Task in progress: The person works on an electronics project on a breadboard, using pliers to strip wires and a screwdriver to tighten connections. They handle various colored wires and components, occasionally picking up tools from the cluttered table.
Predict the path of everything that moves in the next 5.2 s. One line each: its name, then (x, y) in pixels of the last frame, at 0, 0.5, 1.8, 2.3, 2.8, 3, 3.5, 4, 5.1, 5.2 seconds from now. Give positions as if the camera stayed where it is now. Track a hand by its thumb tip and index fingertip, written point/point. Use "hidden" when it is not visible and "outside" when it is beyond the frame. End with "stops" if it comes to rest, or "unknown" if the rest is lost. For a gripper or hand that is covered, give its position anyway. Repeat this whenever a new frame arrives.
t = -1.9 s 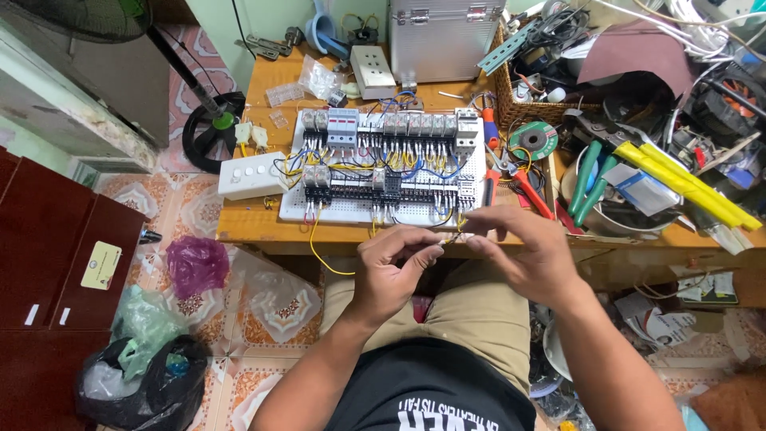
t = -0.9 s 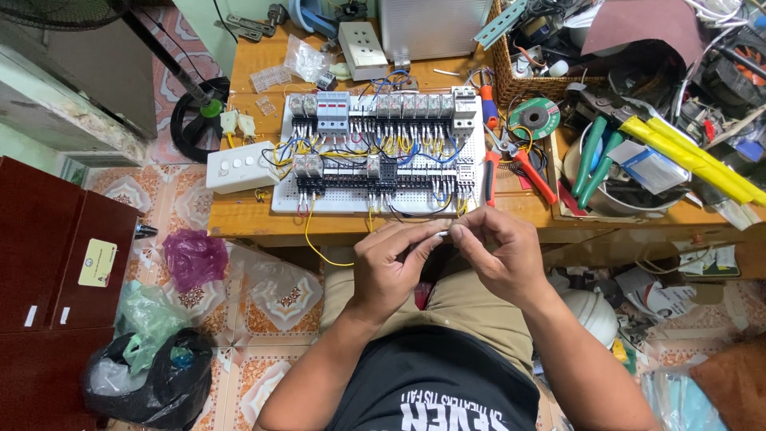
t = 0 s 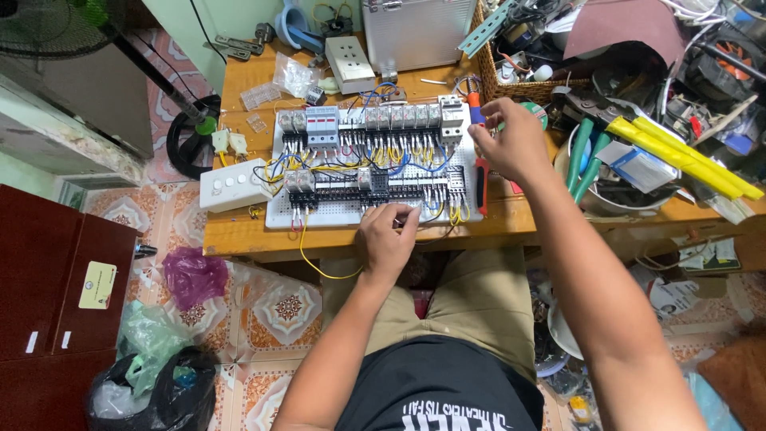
blue and orange screwdriver: (475, 109) (476, 101) (450, 149) (435, 153) (423, 164) stops
right hand: (473, 132)/(483, 116) (480, 121)/(489, 110) (447, 151)/(441, 134) (429, 163)/(426, 149) (417, 159)/(421, 160) (418, 167)/(417, 160) (418, 169)/(421, 161) (420, 170)/(422, 155) (421, 182)/(427, 151) (421, 173)/(422, 153)

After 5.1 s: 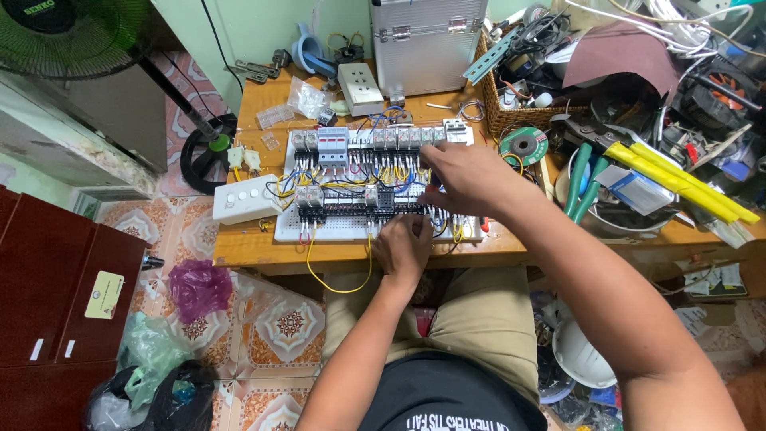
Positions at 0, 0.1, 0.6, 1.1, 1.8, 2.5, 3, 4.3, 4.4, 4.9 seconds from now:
blue and orange screwdriver: (433, 178) (431, 178) (430, 177) (432, 180) (436, 180) (510, 204) (504, 203) (503, 203) (502, 203) (492, 196)
left hand: (426, 219)/(422, 226) (422, 219)/(422, 225) (424, 220)/(422, 226) (425, 241)/(418, 219) (424, 242)/(428, 230) (417, 218)/(412, 215) (416, 215)/(407, 214) (425, 220)/(413, 210) (425, 219)/(411, 210) (425, 220)/(420, 212)
right hand: (424, 198)/(430, 170) (425, 189)/(426, 171) (424, 192)/(429, 172) (430, 193)/(430, 176) (429, 191)/(433, 173) (512, 200)/(520, 198) (506, 197)/(512, 195) (504, 198)/(510, 197) (503, 197)/(510, 195) (484, 199)/(496, 182)

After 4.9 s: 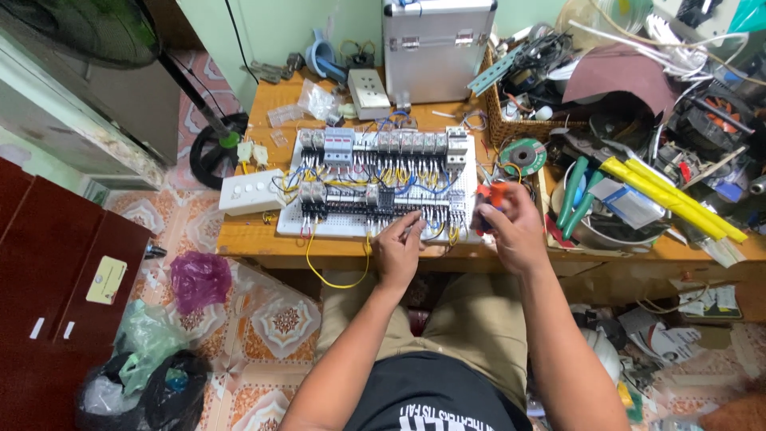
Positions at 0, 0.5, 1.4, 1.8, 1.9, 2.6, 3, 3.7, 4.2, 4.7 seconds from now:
blue and orange screwdriver: (488, 204) (432, 202) stops
right hand: (481, 205)/(493, 190) (434, 217)/(431, 211) (426, 214)/(432, 210) stops

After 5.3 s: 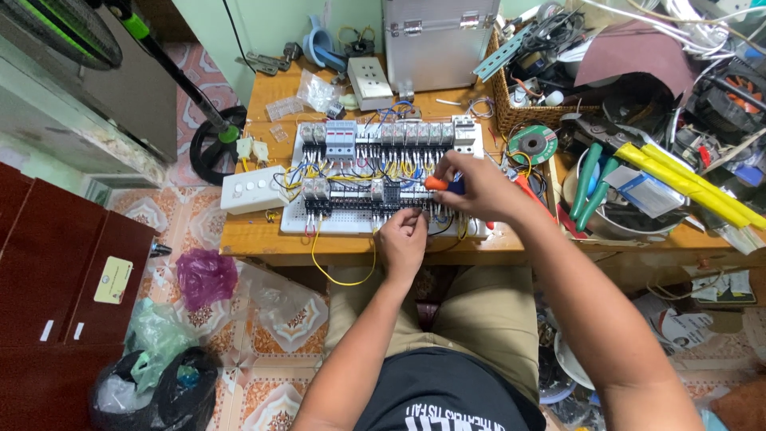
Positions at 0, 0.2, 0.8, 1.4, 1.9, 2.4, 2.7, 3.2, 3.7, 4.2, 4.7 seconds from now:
blue and orange screwdriver: (443, 184) (447, 176) (439, 180) (427, 186) (421, 176) (424, 170) (427, 173) (426, 170) (425, 174) stops
right hand: (438, 199)/(437, 180) (441, 187)/(441, 174) (433, 191)/(438, 184) (427, 191)/(431, 197) (404, 176)/(409, 168) (417, 174)/(411, 160) (414, 179)/(413, 173) (416, 171)/(412, 167) (418, 181)/(412, 172) stops

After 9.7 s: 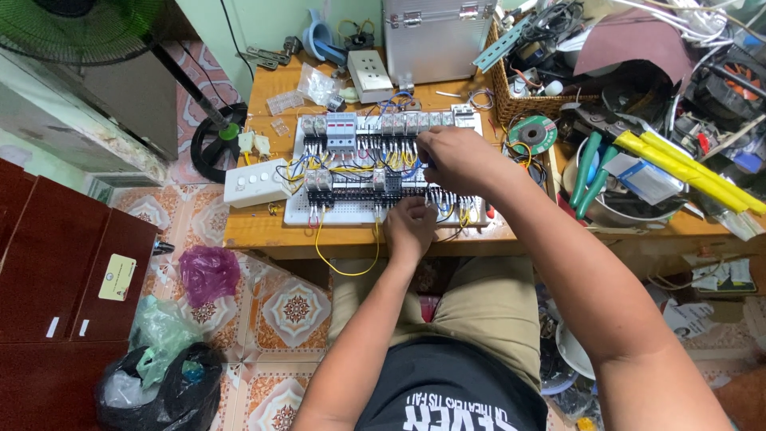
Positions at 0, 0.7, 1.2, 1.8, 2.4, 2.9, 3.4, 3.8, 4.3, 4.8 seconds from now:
blue and orange screwdriver: (426, 159) (423, 160) (421, 158) (420, 158) (429, 176) (428, 173) (429, 175) (429, 168) (515, 176) (502, 194)
left hand: (428, 208)/(422, 205) (432, 208)/(425, 218) (430, 205)/(427, 224) (432, 204)/(429, 223) (432, 211)/(430, 199) (432, 209)/(434, 197) (434, 209)/(434, 198) (435, 210)/(433, 198) (428, 222)/(427, 215) (384, 297)/(380, 303)
right hand: (428, 173)/(429, 159) (429, 170)/(428, 162) (427, 168)/(426, 162) (427, 170)/(424, 162) (427, 177)/(426, 162) (427, 176)/(429, 163) (428, 179)/(429, 162) (426, 173)/(433, 162) (503, 182)/(512, 166) (505, 192)/(506, 188)

